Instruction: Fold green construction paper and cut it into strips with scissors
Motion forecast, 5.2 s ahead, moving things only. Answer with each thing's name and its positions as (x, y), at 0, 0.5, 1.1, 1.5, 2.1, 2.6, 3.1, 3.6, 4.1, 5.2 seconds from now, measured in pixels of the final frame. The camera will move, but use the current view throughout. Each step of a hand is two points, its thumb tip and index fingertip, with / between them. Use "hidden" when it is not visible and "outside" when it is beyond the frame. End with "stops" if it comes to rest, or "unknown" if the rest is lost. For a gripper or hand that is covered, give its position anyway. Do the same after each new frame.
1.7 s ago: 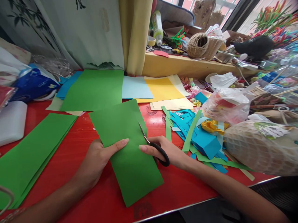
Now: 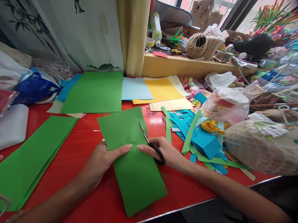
black-handled scissors: (149, 144) (150, 143) (149, 143) (152, 140) (156, 135) (152, 143) (179, 145) (170, 121) (139, 112) (138, 111)
folded green paper sheet: (133, 157) (136, 162) (135, 164) (138, 168) (136, 168) (117, 145) (119, 149) (121, 155) (121, 161) (136, 131)
narrow green paper strip: hidden hidden hidden (160, 177) (160, 174) (151, 170) (206, 172) (193, 167) stops
left hand: (131, 144)/(131, 138) (134, 147)/(135, 142) (137, 149)/(138, 143) (138, 151)/(139, 144) (137, 148)/(137, 142) (118, 133)/(119, 129) (121, 136)/(122, 133) (123, 140)/(123, 136) (125, 144)/(126, 137) (122, 135)/(119, 137)
right hand: (139, 151)/(150, 156) (139, 148)/(148, 155) (139, 147)/(146, 153) (140, 143)/(144, 150) (147, 132)/(150, 142) (142, 147)/(139, 136) (172, 152)/(167, 132) (166, 125)/(165, 116) (143, 118)/(137, 111) (158, 114)/(162, 121)

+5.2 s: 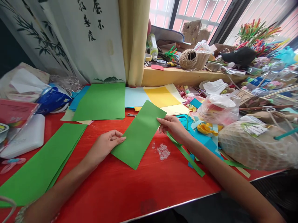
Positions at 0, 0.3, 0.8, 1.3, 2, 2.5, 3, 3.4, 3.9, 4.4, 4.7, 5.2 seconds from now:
folded green paper sheet: (140, 134) (145, 139) (149, 164) (153, 157) (145, 163) (140, 157) (136, 159) (131, 154) (133, 138) (147, 94) (136, 126) (139, 129)
green paper rectangle: hidden hidden hidden (122, 168) (102, 179) stops
left hand: (128, 137)/(125, 139) (131, 142)/(128, 150) (132, 137)/(133, 144) (118, 133)/(117, 139) (127, 134)/(127, 139) (118, 131)/(120, 131) (114, 128)/(117, 128) (117, 131)/(119, 130) (121, 134)/(123, 134) (134, 147)/(139, 149) (130, 144)/(133, 148) (132, 146)/(132, 155)
right hand: (158, 119)/(161, 124) (161, 116)/(166, 123) (151, 128)/(160, 135) (155, 123)/(163, 131) (147, 116)/(146, 121) (118, 124)/(121, 126) (112, 122)/(113, 125) (113, 114)/(117, 117) (123, 101)/(125, 104) (148, 69)/(149, 73) (128, 149)/(129, 156) (133, 155)/(138, 155)

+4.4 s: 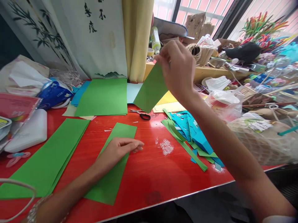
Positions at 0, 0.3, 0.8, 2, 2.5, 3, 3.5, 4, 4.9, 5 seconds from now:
folded green paper sheet: (151, 89) (140, 121) (143, 124) (151, 134) (142, 170) (143, 167) (145, 161) (140, 154) (149, 130) (148, 132)
left hand: (139, 142)/(143, 144) (135, 138)/(138, 142) (137, 141)/(137, 149) (120, 131)/(131, 131) (127, 129)/(132, 130) (124, 127)/(128, 126) (128, 132)/(127, 136) (130, 133)/(127, 140) (133, 144)/(130, 149) (133, 150)/(131, 155)
right hand: (154, 61)/(155, 67) (134, 143)/(135, 150) (138, 149)/(143, 150) (129, 106)/(139, 115) (124, 124)/(129, 127) (118, 123)/(122, 125) (121, 115)/(125, 119) (127, 107)/(130, 110) (145, 99)/(147, 102) (144, 101)/(146, 103)

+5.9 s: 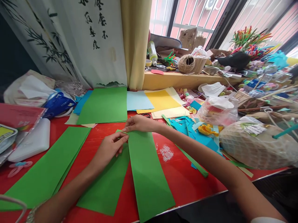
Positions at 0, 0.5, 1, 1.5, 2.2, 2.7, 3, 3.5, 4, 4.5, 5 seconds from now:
folded green paper sheet: (148, 170) (144, 168) (140, 172) (130, 157) (167, 147) (153, 168) (150, 169) (140, 161) (142, 144) (154, 137) (157, 142)
left hand: (128, 136)/(128, 139) (125, 133)/(124, 138) (122, 132)/(120, 138) (126, 137)/(122, 144) (137, 164)/(135, 172) (132, 139)/(132, 143) (129, 136)/(127, 142) (128, 138)/(127, 144) (130, 140)/(129, 146) (138, 152)/(136, 158) (134, 147)/(136, 155)
right hand: (123, 131)/(128, 132) (122, 128)/(126, 130) (119, 127)/(122, 130) (133, 113)/(136, 118) (155, 116)/(157, 119) (127, 132)/(129, 133) (125, 131)/(127, 133) (126, 115)/(130, 119) (138, 104)/(141, 109) (150, 103)/(152, 107) (145, 115)/(149, 120)

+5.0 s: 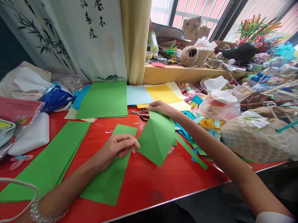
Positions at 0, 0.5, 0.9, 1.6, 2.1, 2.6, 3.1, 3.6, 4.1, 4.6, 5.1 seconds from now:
folded green paper sheet: (157, 136) (146, 176) (142, 174) (146, 174) (141, 151) (144, 140) (154, 128) (155, 163) (145, 175) (143, 173) (144, 165)
left hand: (135, 140)/(137, 148) (130, 130)/(130, 138) (131, 133)/(130, 135) (129, 132)/(130, 134) (132, 136)/(131, 141) (133, 137)/(130, 143) (138, 144)/(136, 150) (131, 131)/(133, 135) (129, 132)/(129, 137) (130, 135)/(127, 140) (132, 135)/(129, 140)
right hand: (146, 109)/(150, 115) (128, 127)/(133, 131) (128, 126)/(131, 130) (126, 126)/(129, 129) (135, 106)/(139, 111) (143, 100)/(146, 105) (155, 93)/(158, 98) (134, 119)/(140, 122) (126, 125)/(131, 129) (127, 119)/(132, 124) (130, 115)/(134, 120)

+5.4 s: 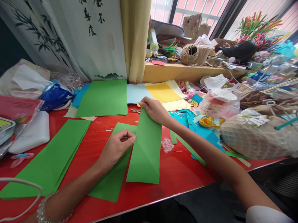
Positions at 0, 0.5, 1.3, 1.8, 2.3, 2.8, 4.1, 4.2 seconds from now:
folded green paper sheet: (146, 147) (157, 134) (157, 138) (142, 121) (166, 144) (151, 148) (145, 173) (148, 175)
left hand: (136, 136)/(132, 143) (141, 143)/(136, 149) (145, 146)/(144, 148) (136, 133)/(129, 143) (122, 121)/(124, 120) (129, 127)/(121, 115) (145, 140)/(137, 132) (145, 141)/(138, 134)
right hand: (140, 103)/(144, 108) (158, 94)/(161, 100) (156, 89)/(160, 98) (149, 114)/(148, 118) (147, 127)/(167, 130) (146, 128)/(168, 132) (143, 148)/(141, 130) (144, 148)/(141, 131)

